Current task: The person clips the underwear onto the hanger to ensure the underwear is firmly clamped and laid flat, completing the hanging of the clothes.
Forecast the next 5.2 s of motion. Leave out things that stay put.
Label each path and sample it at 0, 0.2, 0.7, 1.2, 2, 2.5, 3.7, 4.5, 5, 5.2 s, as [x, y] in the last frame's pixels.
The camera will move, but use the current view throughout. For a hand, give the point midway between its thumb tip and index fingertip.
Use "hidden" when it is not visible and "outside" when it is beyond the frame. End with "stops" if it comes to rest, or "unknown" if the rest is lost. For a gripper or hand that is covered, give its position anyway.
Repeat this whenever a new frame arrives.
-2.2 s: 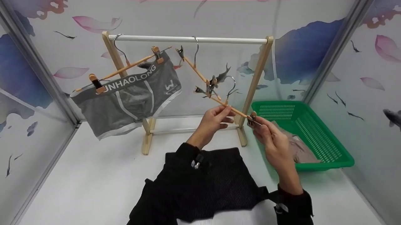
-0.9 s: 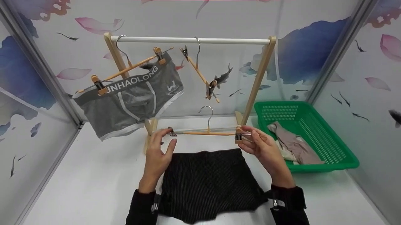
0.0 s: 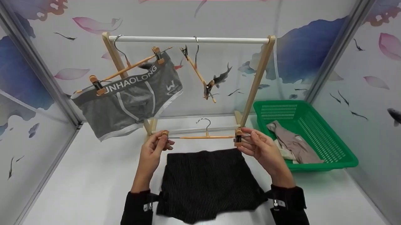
wooden clip hanger: [207, 137] [207, 137] [208, 139] [209, 139] [206, 139] [207, 142] [209, 149] [207, 149] [210, 149] [210, 148]
left hand: [171, 135] [172, 136] [175, 138] [179, 140] [180, 139] [182, 142] [184, 147] [175, 152] [177, 154] [177, 156]
right hand: [249, 131] [249, 131] [242, 135] [239, 133] [232, 134] [234, 136] [232, 145] [210, 142] [185, 146] [184, 147]

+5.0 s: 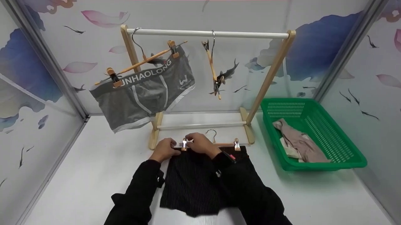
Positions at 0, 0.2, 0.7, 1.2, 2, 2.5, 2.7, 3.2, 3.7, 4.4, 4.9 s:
right hand: [189, 141] [189, 142] [189, 143] [186, 142] [184, 136] [185, 133] [186, 133] [187, 134] stops

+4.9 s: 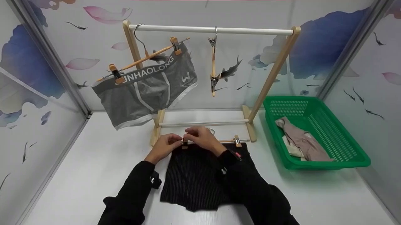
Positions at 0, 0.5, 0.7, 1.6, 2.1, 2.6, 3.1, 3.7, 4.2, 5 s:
left hand: [186, 141] [187, 143] [187, 143] [218, 137] [235, 139] [238, 140] [238, 142] [238, 140] [239, 138] [240, 131]
right hand: [189, 134] [193, 139] [193, 140] [244, 132] [246, 146] [245, 150] [243, 151] [242, 150] [243, 150] [245, 141]

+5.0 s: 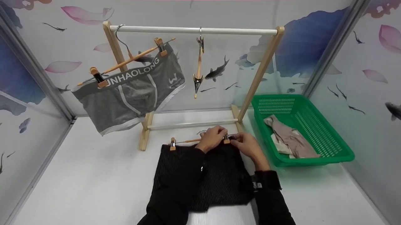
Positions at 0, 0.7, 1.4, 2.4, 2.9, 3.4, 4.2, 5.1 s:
left hand: [229, 131] [227, 131] [227, 127] [226, 124] [227, 125] [228, 127] [227, 131] [213, 140]
right hand: [234, 141] [233, 141] [232, 142] [232, 140] [233, 137] [235, 135] [239, 133] [225, 142]

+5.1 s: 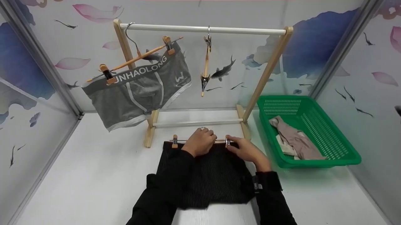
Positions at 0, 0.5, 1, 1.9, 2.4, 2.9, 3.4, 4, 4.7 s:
wooden clip hanger: [203, 141] [203, 141] [204, 141] [204, 142] [206, 139] [212, 131] [219, 123] [224, 118] [232, 111]
black pinstriped underwear: [206, 174] [205, 174] [206, 174] [206, 174] [207, 172] [210, 163] [214, 154] [219, 148] [228, 142]
left hand: [217, 139] [212, 141] [208, 142] [208, 143] [210, 138] [213, 130] [224, 124] [228, 119] [232, 112]
right hand: [230, 142] [228, 145] [227, 148] [227, 149] [231, 140] [244, 130] [244, 130] [248, 127] [251, 121]

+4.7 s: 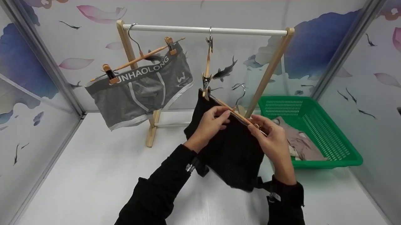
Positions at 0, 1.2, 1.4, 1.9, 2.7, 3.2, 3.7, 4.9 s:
wooden clip hanger: [233, 111] [241, 98] [245, 93] [259, 75] [271, 58] [271, 61] [270, 62] [272, 66]
black pinstriped underwear: [229, 142] [238, 126] [240, 121] [250, 107] [260, 97] [261, 99] [263, 102] [265, 107]
left hand: [233, 112] [242, 104] [245, 99] [259, 84] [269, 70] [268, 72] stops
right hand: [252, 122] [258, 116] [261, 114] [277, 96] [289, 75] stops

